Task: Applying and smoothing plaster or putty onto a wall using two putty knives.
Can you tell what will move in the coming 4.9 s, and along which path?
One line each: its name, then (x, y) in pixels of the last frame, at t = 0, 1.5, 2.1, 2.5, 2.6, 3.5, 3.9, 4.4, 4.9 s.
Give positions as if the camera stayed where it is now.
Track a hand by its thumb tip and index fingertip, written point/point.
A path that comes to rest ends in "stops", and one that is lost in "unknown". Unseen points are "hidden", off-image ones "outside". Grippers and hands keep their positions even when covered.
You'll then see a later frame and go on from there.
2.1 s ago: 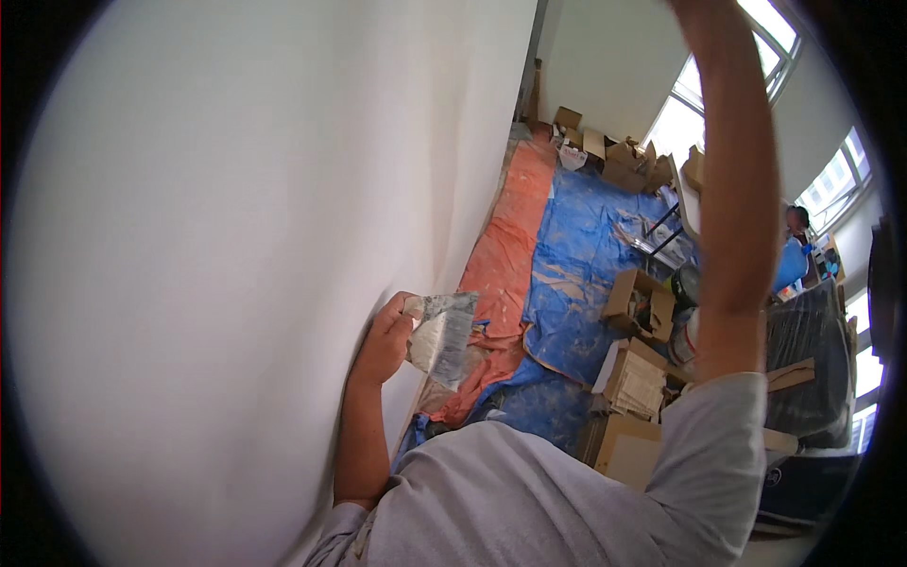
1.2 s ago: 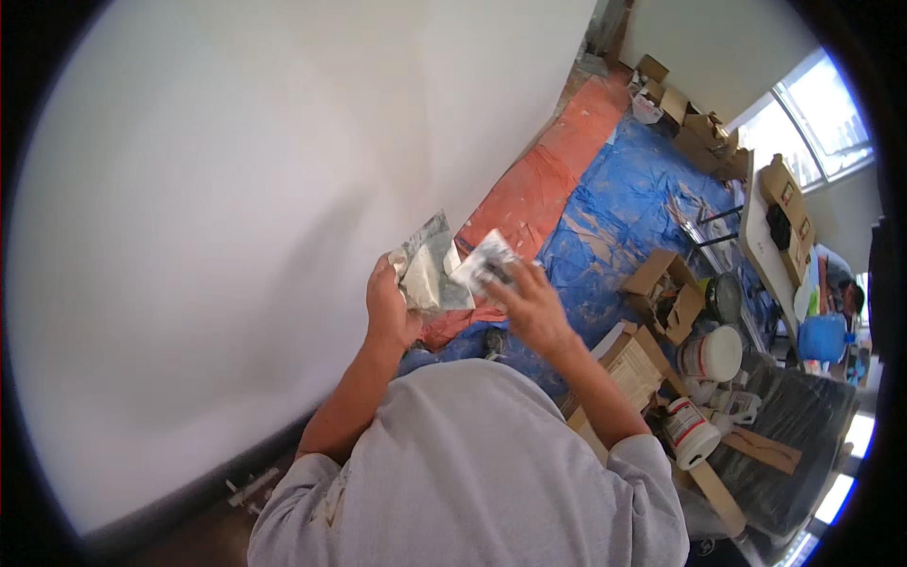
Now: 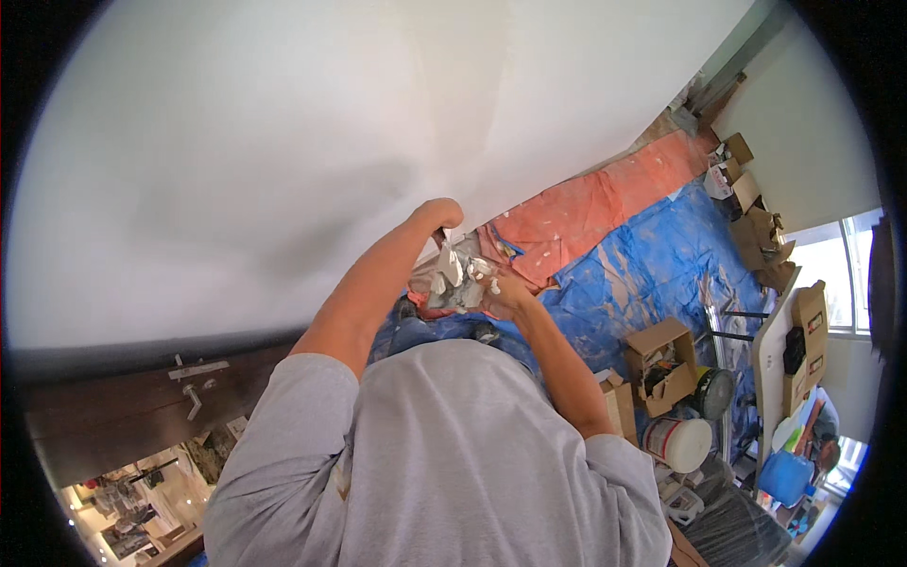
wide steel putty knife: (448, 262) (442, 241) (451, 231) (373, 219) (365, 227) (385, 262) (397, 254) (400, 252) (394, 256)
steel putty knife with plaster-caked handle: (468, 283) (492, 222) (495, 216) (542, 241) (536, 246) (472, 242) (468, 240) (472, 231) (461, 235)
left hand: (447, 226)/(443, 237) (432, 203)/(444, 207) (433, 201)/(444, 200) (362, 190)/(370, 190) (362, 203)/(367, 207) (382, 247)/(379, 246) (395, 239)/(391, 240) (399, 236)/(392, 238) (391, 241)/(386, 243)
right hand: (472, 274)/(462, 264) (514, 268)/(483, 260) (516, 264)/(489, 253) (554, 252)/(544, 238) (552, 245)/(540, 233) (475, 241)/(476, 238) (470, 242)/(470, 240) (470, 230)/(468, 231) (464, 236)/(462, 233)

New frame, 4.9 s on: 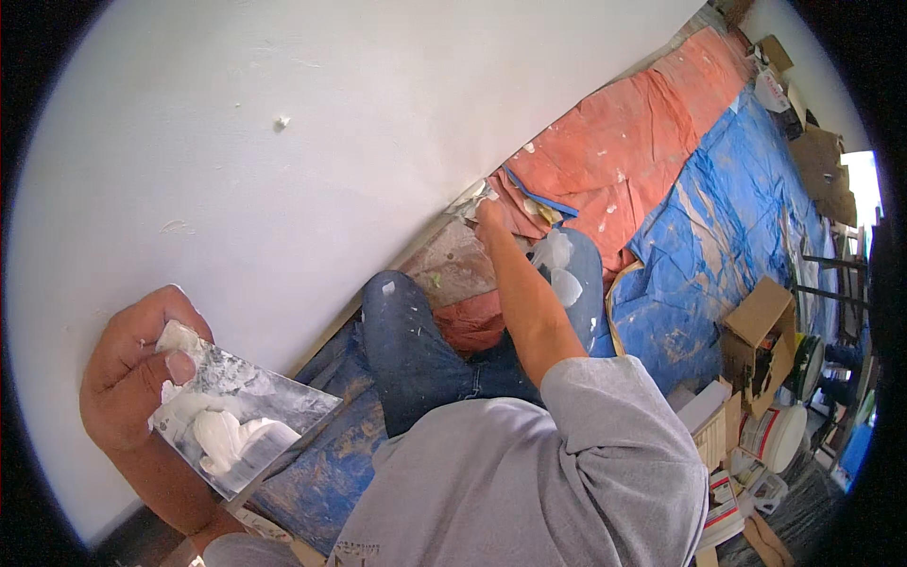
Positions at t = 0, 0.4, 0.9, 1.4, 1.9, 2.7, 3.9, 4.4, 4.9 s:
wide steel putty knife: (230, 411) (240, 386) (242, 389) (239, 382) (234, 396) (357, 324) (404, 355) (398, 363) (289, 363)
steel putty knife with plaster-caked handle: (473, 200) (511, 199) (516, 190) (511, 200) (489, 190) (524, 185) (443, 387) (426, 401) (541, 230)
left hand: (184, 356)/(192, 352) (201, 345)/(205, 328) (201, 337)/(214, 329) (197, 335)/(208, 325) (205, 363)/(222, 338) (308, 301)/(333, 291) (373, 334)/(387, 326) (368, 340)/(383, 331) (258, 331)/(274, 324)
right hand: (479, 200)/(474, 195) (511, 204)/(512, 199) (519, 189)/(516, 186) (515, 199)/(514, 195) (495, 183)/(494, 178) (549, 195)/(530, 180) (502, 415)/(456, 427) (474, 439)/(433, 438) (568, 250)/(550, 224)

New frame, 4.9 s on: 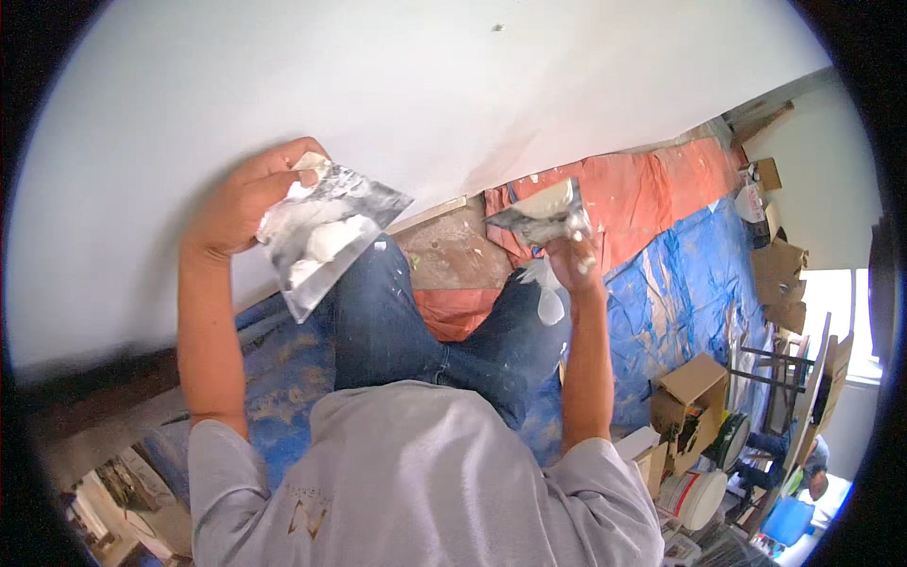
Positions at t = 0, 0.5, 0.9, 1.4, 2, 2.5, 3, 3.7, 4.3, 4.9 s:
wide steel putty knife: (326, 227) (321, 239) (322, 242) (311, 253) (323, 241) (322, 242) (327, 237) (329, 233) (322, 241) (333, 225)
steel putty knife with plaster-caked handle: (546, 217) (502, 214) (478, 208) (468, 212) (480, 208) (495, 201) (535, 156) (499, 212) (482, 212) (503, 219)
left hand: (317, 179)/(332, 182) (316, 197)/(319, 203) (319, 201)/(323, 207) (305, 212)/(307, 218) (323, 204)/(324, 210) (319, 201)/(321, 208) (329, 201)/(334, 205) (328, 197)/(328, 202) (320, 207)/(319, 212) (331, 195)/(335, 196)
right hand: (564, 236)/(553, 215) (500, 216)/(501, 210) (482, 214)/(482, 207) (476, 210)/(474, 202) (485, 212)/(480, 205) (506, 201)/(502, 199) (550, 164)/(544, 160) (514, 213)/(507, 207) (474, 229)/(481, 227) (495, 229)/(500, 224)

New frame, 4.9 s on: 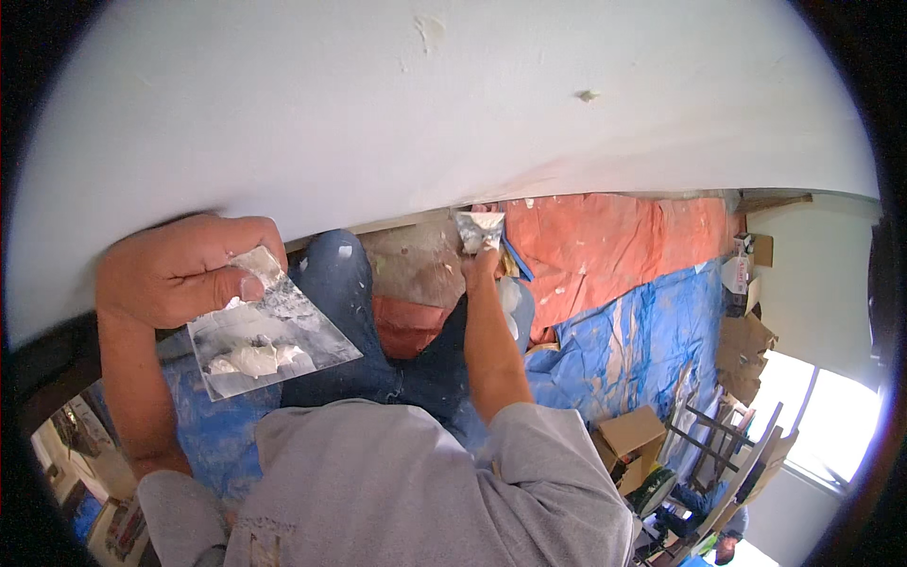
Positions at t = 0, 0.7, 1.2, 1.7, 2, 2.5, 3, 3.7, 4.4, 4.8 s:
wide steel putty knife: (265, 327) (253, 338) (267, 332) (253, 337) (259, 334) (260, 333) (277, 312) (426, 290) (346, 271) (336, 298)
steel putty knife with plaster-caked handle: (480, 231) (473, 211) (485, 219) (474, 214) (457, 220) (477, 210) (527, 177) (533, 316) (485, 239) (479, 224)
left hand: (262, 290)/(272, 276) (250, 303)/(261, 288) (265, 292)/(275, 278) (250, 301)/(257, 288) (254, 297)/(259, 285) (259, 290)/(269, 276) (273, 266)/(294, 266) (391, 287)/(404, 261) (360, 209)/(373, 213) (360, 243)/(358, 242)
right hand: (469, 241)/(475, 236) (480, 215)/(472, 211) (499, 215)/(497, 209) (484, 218)/(478, 213) (461, 225)/(461, 217) (488, 206)/(485, 202) (554, 173)/(541, 164) (525, 373)/(540, 343) (494, 244)/(495, 230) (494, 222)/(497, 211)

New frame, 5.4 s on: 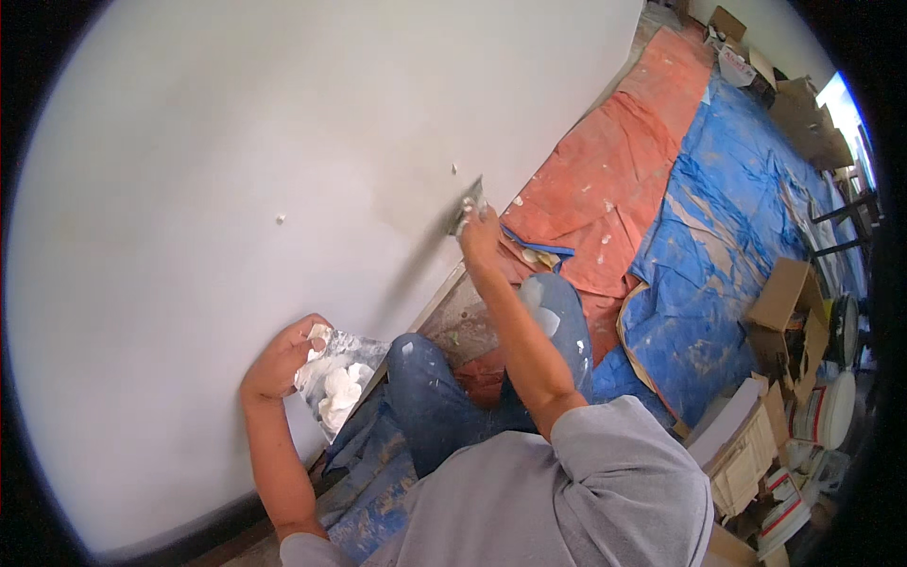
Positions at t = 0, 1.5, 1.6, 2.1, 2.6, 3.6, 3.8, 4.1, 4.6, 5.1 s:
wide steel putty knife: (336, 377) (346, 364) (343, 362) (380, 329) (379, 359) (298, 395) (305, 405) (316, 408) (309, 417) (311, 415)
steel putty knife with plaster-caked handle: (466, 207) (451, 199) (425, 181) (388, 170) (449, 330) (486, 262) (483, 267) (481, 266) (446, 268) (462, 266)
left hand: (325, 341)/(331, 340) (334, 334)/(345, 334) (331, 335)/(343, 333) (348, 322)/(364, 312) (340, 361)/(353, 343) (274, 364)/(286, 363) (289, 376)/(298, 374) (299, 382)/(306, 379) (294, 389)/(301, 388) (295, 391)/(301, 387)
right hand: (468, 209)/(468, 204) (451, 185)/(452, 182) (432, 147)/(429, 153) (426, 200)/(412, 164) (490, 351)/(451, 336) (504, 259)/(484, 255) (495, 264)/(486, 259) (484, 266)/(481, 259) (454, 267)/(454, 266) (469, 260)/(463, 253)

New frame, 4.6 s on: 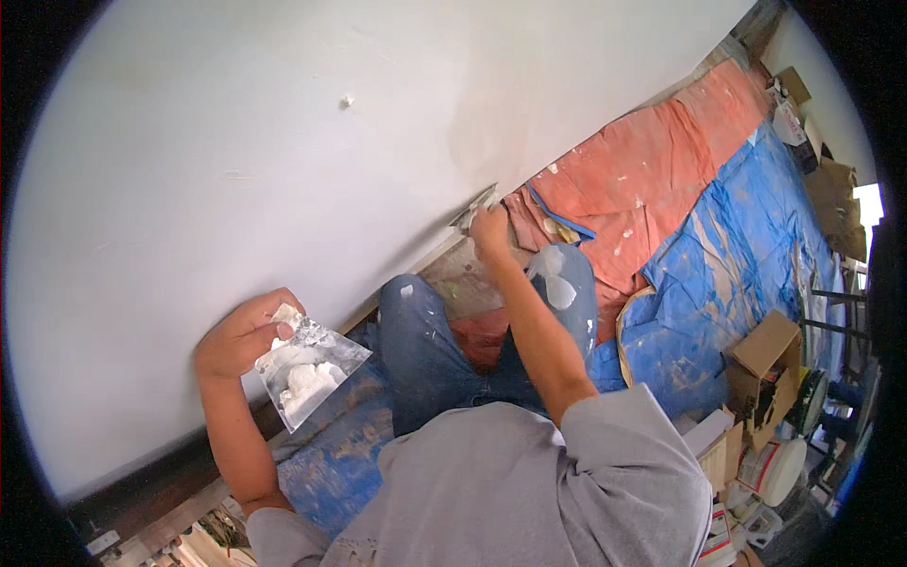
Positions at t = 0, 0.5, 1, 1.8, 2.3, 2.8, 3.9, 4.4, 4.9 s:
wide steel putty knife: (306, 363) (308, 361) (310, 359) (307, 363) (327, 342) (303, 375) (328, 334) (438, 298) (377, 297)
steel putty knife with plaster-caked handle: (475, 211) (494, 214) (506, 217) (497, 229) (525, 210) (470, 231) (487, 84) (488, 320) (531, 248)
left hand: (294, 326)/(301, 325) (294, 328)/(302, 324) (295, 325)/(303, 324) (291, 333)/(300, 329) (315, 307)/(325, 304) (287, 344)/(295, 342) (312, 302)/(326, 299) (396, 299)/(405, 281) (338, 276)/(351, 262)
right hand: (484, 213)/(483, 211) (503, 210)/(498, 201) (508, 216)/(505, 207) (502, 225)/(500, 219) (526, 208)/(522, 200) (477, 217)/(470, 224) (518, 50)/(497, 49) (507, 356)/(495, 328) (537, 253)/(530, 230)

